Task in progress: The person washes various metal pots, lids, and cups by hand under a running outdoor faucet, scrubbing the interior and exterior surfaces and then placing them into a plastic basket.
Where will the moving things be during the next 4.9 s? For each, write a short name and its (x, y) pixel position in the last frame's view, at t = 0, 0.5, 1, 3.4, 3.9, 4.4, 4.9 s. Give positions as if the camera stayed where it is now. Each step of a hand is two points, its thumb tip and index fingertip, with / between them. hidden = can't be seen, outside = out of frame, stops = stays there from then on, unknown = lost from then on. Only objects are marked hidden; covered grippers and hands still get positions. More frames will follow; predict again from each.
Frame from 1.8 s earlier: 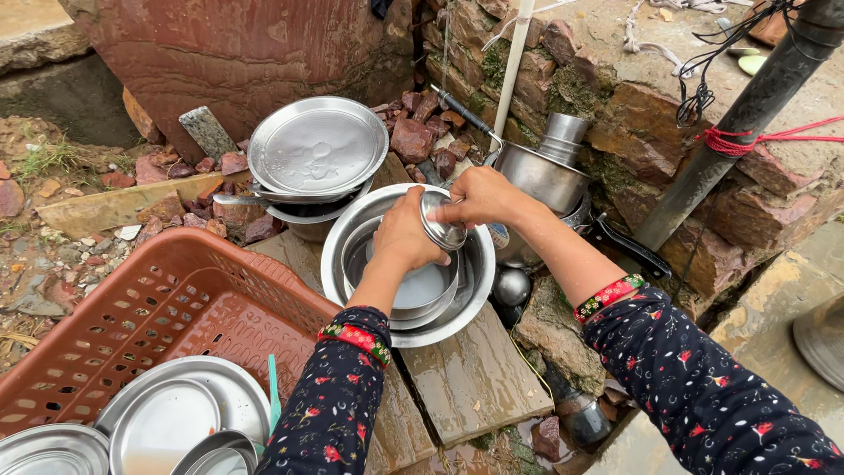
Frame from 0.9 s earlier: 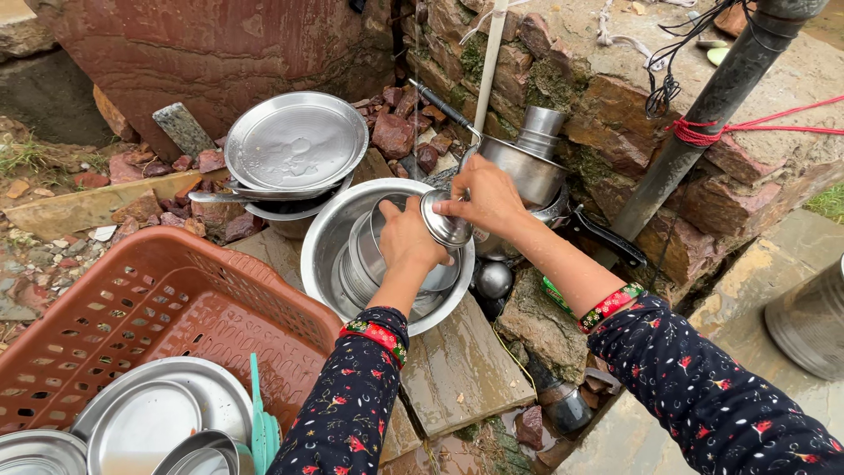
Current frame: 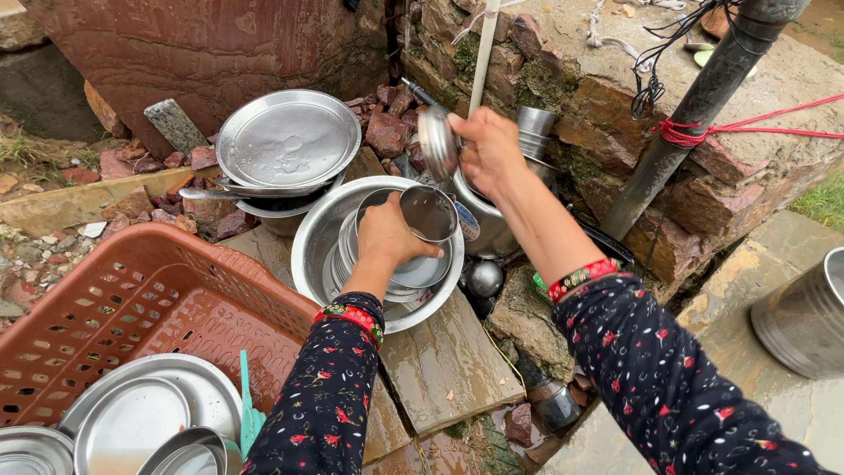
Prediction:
small round steel lid: (437, 142) (423, 172) (410, 162) (420, 30) (425, 36) (440, 72) (436, 125)
tall steel mug with handle: (426, 216) (428, 232) (434, 241) stops
left hand: (441, 253)/(398, 203) (437, 269)/(401, 197) (421, 170)/(394, 135) outside outside (431, 62)/(439, 58) (425, 116)/(435, 103)
right hand: (458, 119)/(484, 135) (426, 150)/(450, 147) (419, 140)/(425, 137) unknown

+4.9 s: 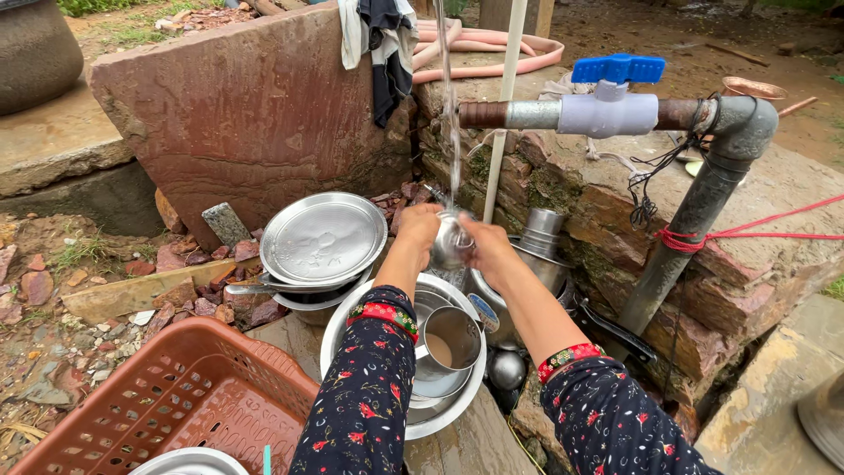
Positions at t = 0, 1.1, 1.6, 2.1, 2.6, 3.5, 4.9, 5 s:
small round steel lid: (451, 239) (435, 216) (448, 251) (526, 362) (481, 413) stops
tall steel mug with handle: (450, 340) (450, 340) (450, 340) (450, 340) (450, 340) (438, 291) (443, 240) (439, 237)
left hand: (442, 224)/(451, 212) (434, 220)/(431, 226) (446, 247)/(447, 253) (489, 274)/(485, 277) (479, 277)/(483, 275) (456, 234)/(461, 216) (449, 273)/(410, 241) (453, 275)/(413, 243)
right hand: (465, 213)/(457, 228) (445, 193)/(446, 199) (456, 261)/(454, 247) (519, 352)/(521, 352) (507, 365)/(503, 360) (462, 263)/(464, 268) (444, 233)/(464, 237) (444, 227)/(463, 230)

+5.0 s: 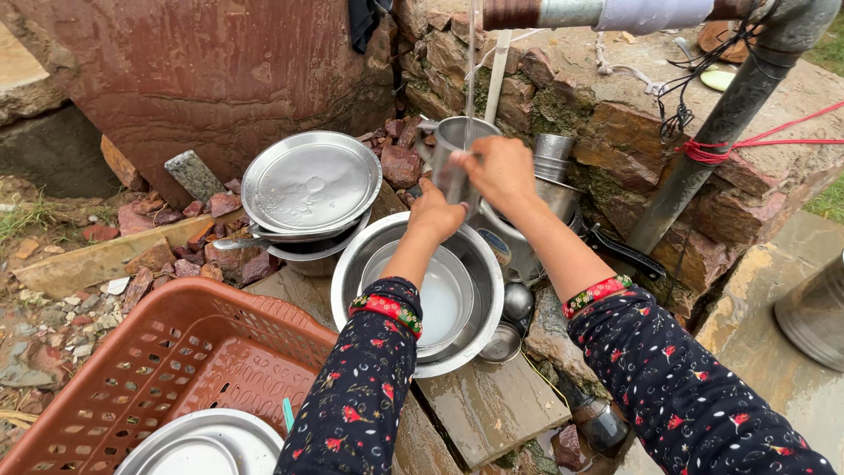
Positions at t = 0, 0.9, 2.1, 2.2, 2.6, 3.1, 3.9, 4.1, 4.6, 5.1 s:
tall steel mug with handle: (460, 161) (445, 190) (453, 199) (459, 204) (501, 214) (558, 298) (533, 326) (538, 339) (527, 337) (527, 337)
round straight-sided steel container: (430, 298) (430, 298) (430, 298) (430, 298) (430, 298) (430, 298) (430, 298) (430, 298) (423, 304) (433, 206)
left hand: (464, 207)/(416, 177) (431, 189)/(417, 184) (432, 182)/(417, 200) (432, 180)/(421, 201) (475, 174)/(467, 189) (509, 213)/(489, 217) (486, 220)/(468, 216) (482, 224)/(466, 223) (431, 228)/(429, 226) (474, 240)/(459, 234)
right hand: (458, 152)/(477, 155) (476, 172)/(467, 182) (476, 158)/(483, 181) (493, 158)/(495, 182) (537, 193)/(517, 215) (548, 288)/(568, 283) (549, 348)/(533, 325) (537, 343)/(530, 314) (452, 281)/(467, 267) (489, 204)/(492, 209)

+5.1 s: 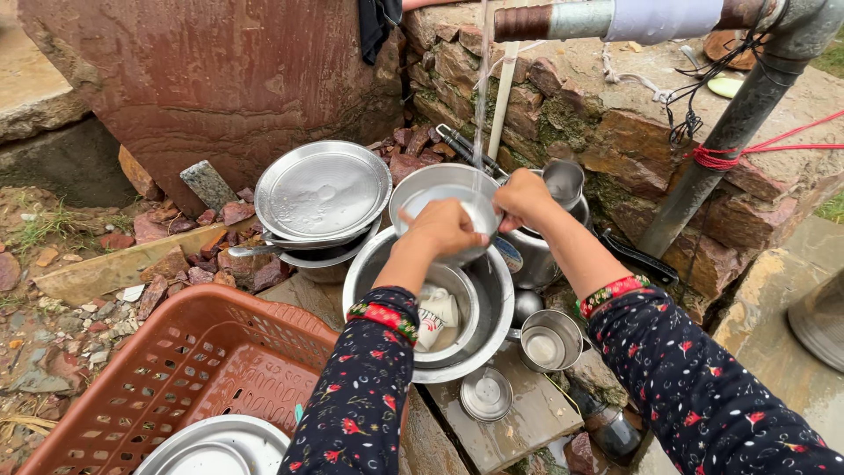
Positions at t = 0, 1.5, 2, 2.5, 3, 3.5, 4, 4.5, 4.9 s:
round straight-sided steel container: (444, 208) (389, 187) (326, 217) (331, 208) stops
small white ceramic cup: (443, 306) (443, 306) (443, 306) (443, 306) (446, 299) (452, 247) (462, 196) (472, 225) (485, 287)
left hand: (483, 242)/(468, 237) (385, 187)/(374, 178) (354, 233)/(351, 215) (461, 238)/(461, 217) (454, 252)/(455, 234) (457, 195)/(458, 214) (472, 198)/(475, 194) (464, 219)/(456, 230) (492, 250)/(482, 257)
right hand: (497, 207)/(500, 212) (394, 177)/(416, 148) (406, 225)/(404, 212) (472, 212)/(463, 215) (452, 314)/(437, 297) (456, 233)/(460, 225) (460, 198)/(467, 188) (473, 210)/(471, 209) (484, 264)/(483, 268)

